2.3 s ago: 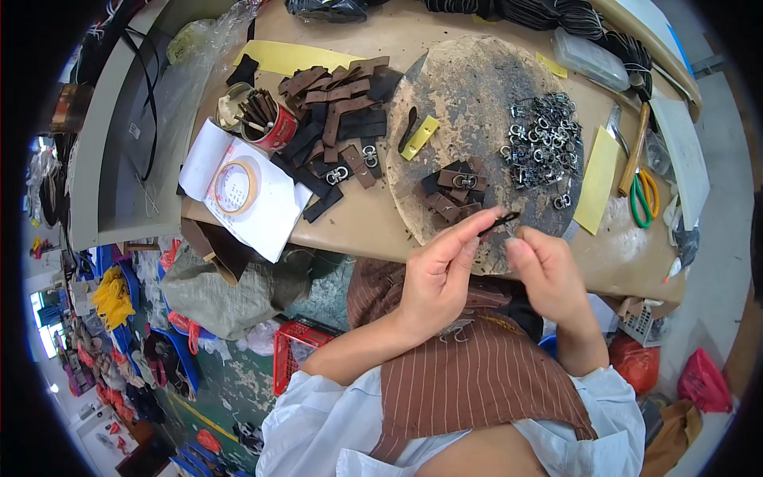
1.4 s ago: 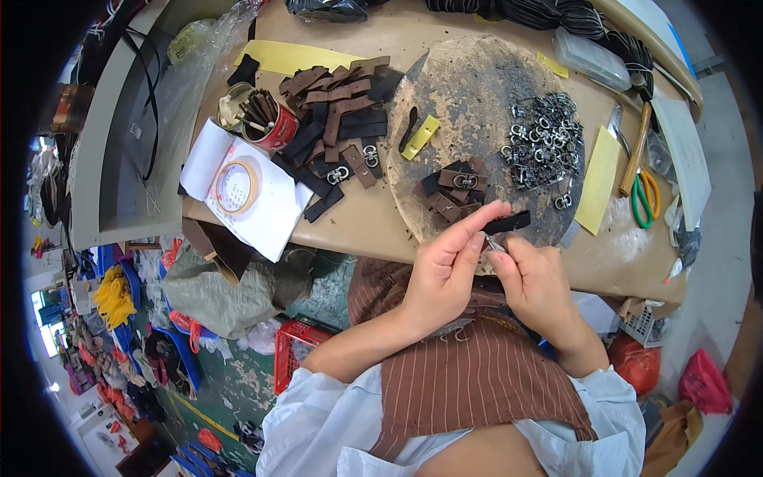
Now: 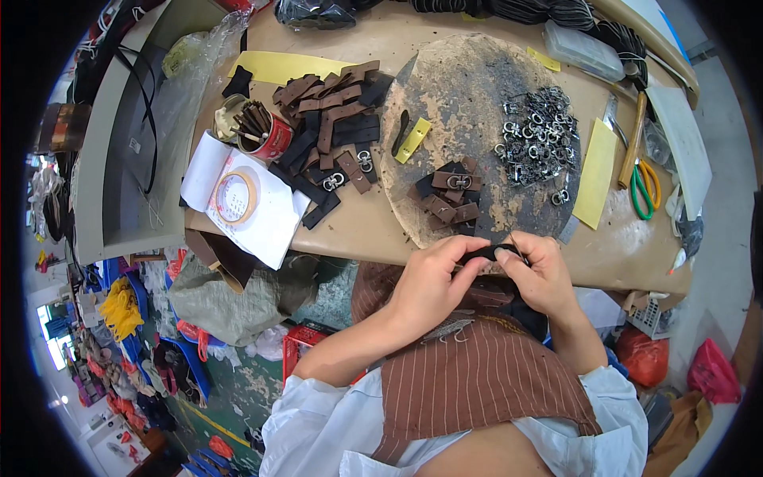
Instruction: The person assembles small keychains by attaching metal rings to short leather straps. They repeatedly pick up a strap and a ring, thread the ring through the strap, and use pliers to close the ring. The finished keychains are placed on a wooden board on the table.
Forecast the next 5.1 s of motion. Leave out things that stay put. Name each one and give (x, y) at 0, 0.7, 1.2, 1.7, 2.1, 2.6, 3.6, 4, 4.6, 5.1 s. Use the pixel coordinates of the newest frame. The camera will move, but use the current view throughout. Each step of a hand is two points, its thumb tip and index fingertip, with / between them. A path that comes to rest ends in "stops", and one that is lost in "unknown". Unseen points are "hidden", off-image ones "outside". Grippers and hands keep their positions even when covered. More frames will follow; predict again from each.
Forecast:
thread snips: (522, 254) (574, 206) (554, 255) (543, 267) (532, 280) (537, 257) (553, 243) (554, 232) (556, 238) (567, 247)
black leather strap: (488, 253) (479, 212) (471, 185) stops
black leather strap: (401, 131) (401, 131) (401, 131) (401, 131) (401, 131) (401, 131) (401, 131) (415, 147) (492, 220) (487, 220)
metal swivel ring clasp: (559, 197) (557, 200) (521, 237) (498, 256) (493, 256) (487, 270) (511, 241) (517, 237) (508, 243) (518, 261)
left hand: (477, 260)/(482, 245) (472, 185)/(461, 150) (492, 242)/(502, 224) (484, 252)/(495, 236) (486, 258)/(494, 240) (483, 266)/(472, 200) (476, 211)/(467, 197) (407, 147)/(410, 136) (476, 222)/(484, 207) (488, 224)/(478, 219)
right hand: (499, 257)/(507, 263) (559, 208)/(569, 192) (529, 247)/(532, 236) (505, 267)/(507, 244) (496, 262)/(506, 258) (501, 271)/(495, 240) (518, 261)/(521, 236) (520, 240)/(519, 217) (512, 251)/(523, 232) (530, 260)/(531, 239)

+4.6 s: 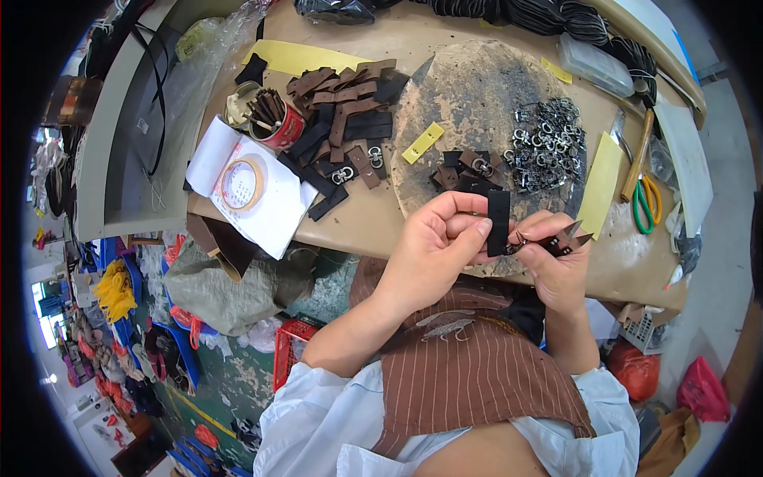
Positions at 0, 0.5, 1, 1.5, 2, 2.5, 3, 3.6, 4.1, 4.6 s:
thread snips: (559, 243) (570, 252) (558, 264) (562, 286) (570, 263) (563, 259) (560, 265) (554, 257) (546, 244) (559, 247)
black leather strap: (498, 223) (493, 223) (493, 227) (505, 233) (506, 234) (507, 243) (510, 255) (514, 264) (495, 230) (500, 247)
metal swivel ring clasp: (515, 244) (525, 261) (513, 276) (514, 300) (519, 260) (511, 257) (509, 270) (504, 251) (499, 235) (506, 249)
left hand: (483, 223)/(491, 210) (494, 227)/(485, 221) (498, 233)/(486, 234) (502, 236)/(494, 231) (494, 240)/(497, 217) (499, 252)/(503, 221) (499, 265)/(511, 245) (493, 274)/(506, 250) (488, 237)/(483, 211) (498, 259)/(495, 238)
right hand: (516, 253)/(528, 236) (534, 263)/(535, 243) (518, 279)/(524, 262) (519, 307)/(527, 290) (524, 268)/(541, 257) (516, 265)/(527, 250) (511, 277)/(525, 261) (511, 264)/(517, 231) (518, 243)/(517, 230) (519, 253)/(522, 244)

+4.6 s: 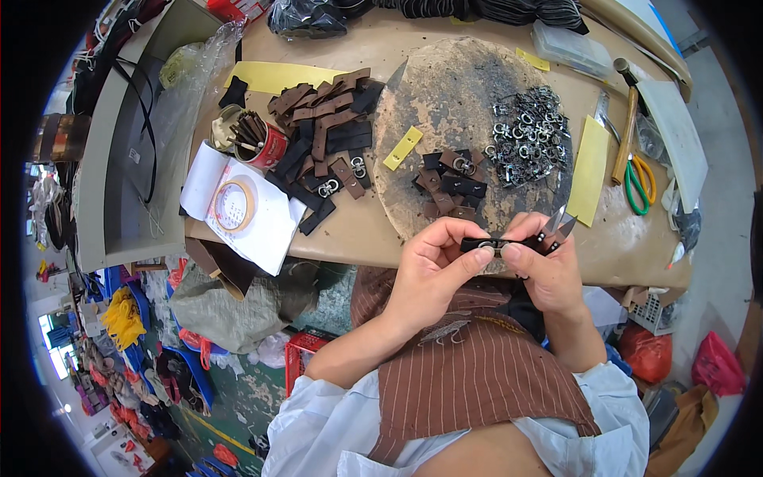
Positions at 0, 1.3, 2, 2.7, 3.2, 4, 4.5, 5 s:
thread snips: (547, 238) (492, 241) (488, 240) (483, 240) (503, 263) (512, 246) (518, 265) (507, 211)
black leather strap: (486, 244) (463, 230) (470, 206) (487, 217) (494, 228) (491, 251) (478, 264) (462, 188)
left hand: (485, 256)/(482, 235) (467, 232)/(460, 217) (455, 216)/(462, 196) (460, 225)/(469, 196) (465, 230)/(482, 210) (467, 250)/(482, 237) (474, 276)/(480, 257) (396, 171)/(385, 150)
right hand: (507, 249)/(509, 239) (486, 253)/(494, 247) (510, 266)/(503, 261) (480, 256)/(494, 248) (511, 260)/(506, 280) (492, 257)/(494, 266) (491, 265)/(501, 276) (484, 203)/(481, 188)

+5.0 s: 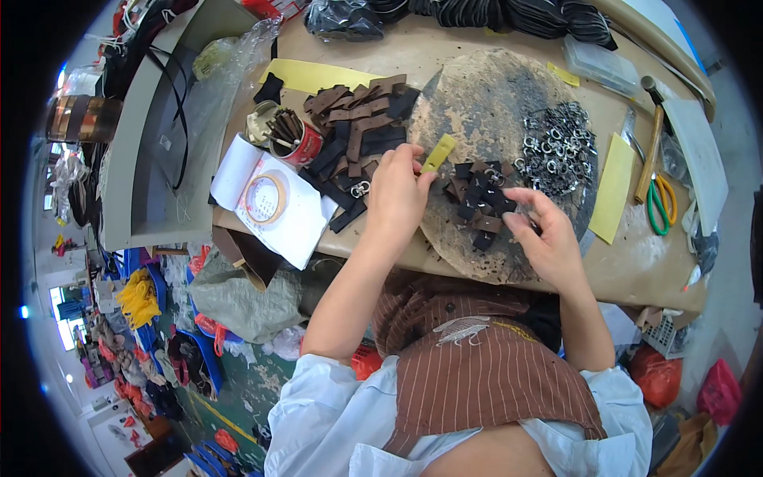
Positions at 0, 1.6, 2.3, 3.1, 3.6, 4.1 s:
thread snips: (533, 223) (559, 298) (546, 278) (536, 295) (573, 228) (566, 254)
small yellow template strip: (438, 155) (258, 175) stops
metal swivel ring clasp: hidden (510, 281) (506, 289) (501, 290) (545, 234) (511, 262)
left hand: (429, 177)/(419, 155) (506, 278)/(517, 274) (501, 287)/(484, 213) (495, 286)/(496, 244) (342, 164)/(334, 150) (482, 216)/(492, 199)
right hand: (511, 214)/(509, 199) (516, 296)/(517, 277) (516, 289)/(507, 267) (511, 284)/(511, 279) (559, 220)/(554, 221) (528, 256)/(526, 227)

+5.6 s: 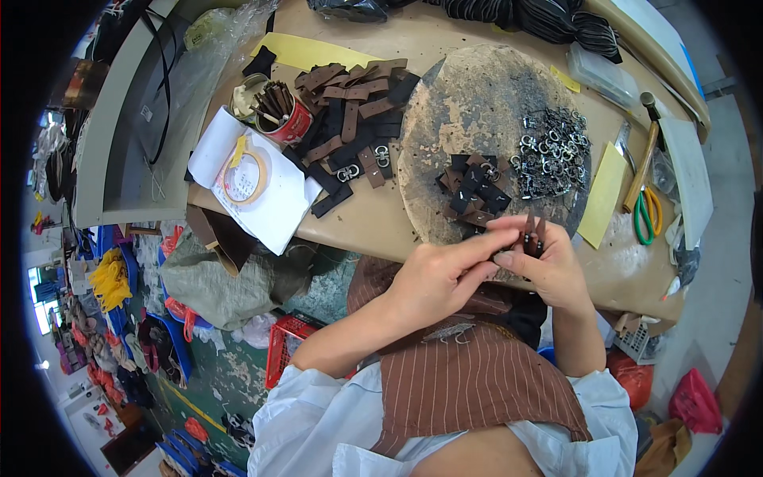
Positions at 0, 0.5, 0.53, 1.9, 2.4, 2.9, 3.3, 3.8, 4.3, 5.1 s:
thread snips: (533, 242) (536, 241) (536, 241) (540, 244) (555, 246) (546, 251) (528, 243) (502, 246) (515, 255) (492, 245)
black leather strap: hidden (491, 244) (491, 244) (494, 245) (477, 236) (481, 236) (481, 235) (470, 228) (488, 237) (496, 221)
left hand: (491, 271)/(505, 229) (490, 258)/(489, 237) (489, 257)/(490, 237) (491, 252)/(498, 244) (481, 243)/(484, 214) (485, 240)/(485, 220) (482, 239)/(482, 223) (477, 231)/(476, 213) (484, 240)/(487, 222) (468, 231)/(470, 191)
right hand: (499, 256)/(497, 227) (510, 246)/(512, 231) (510, 248)/(512, 232) (515, 245)/(513, 237) (529, 237)/(525, 219) (506, 258)/(518, 233) (505, 240)/(508, 233) (494, 256)/(509, 254) (526, 245)/(520, 283) (487, 255)/(500, 258)

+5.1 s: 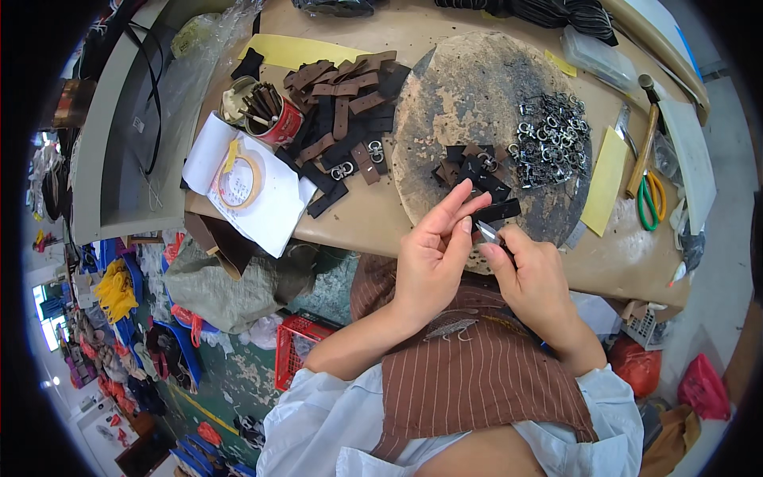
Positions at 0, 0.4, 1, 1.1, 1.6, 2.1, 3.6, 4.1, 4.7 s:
thread snips: (494, 237) (506, 255) (528, 232) (529, 242) (528, 245) (553, 164) (526, 265) (542, 266) (525, 276)
black leather strap: (496, 212) (510, 236) (502, 235) (502, 241) (493, 246) (463, 181) hidden hidden hidden
metal swivel ring clasp: hidden hidden hidden hidden hidden hidden (491, 249) (490, 274) (489, 279)
pile of brown and black straps with rings: (471, 174) (471, 174) (471, 174) (471, 174) (471, 174) (476, 187) (466, 105) stops
left hand: (468, 224)/(468, 182) (476, 239)/(488, 200) (478, 234)/(487, 205) (480, 234)/(491, 211) (494, 256)/(502, 236) (470, 215)/(462, 166) (482, 255)/(486, 240) (481, 270)/(486, 243) (483, 280)/(479, 256)
right hand: (488, 247)/(502, 250) (512, 248)/(514, 285) (507, 234)/(503, 250) (505, 241)/(508, 252) (508, 245)/(514, 258) (543, 160)/(537, 138) (498, 258)/(504, 253) (501, 282)/(496, 257) (493, 289)/(491, 268)

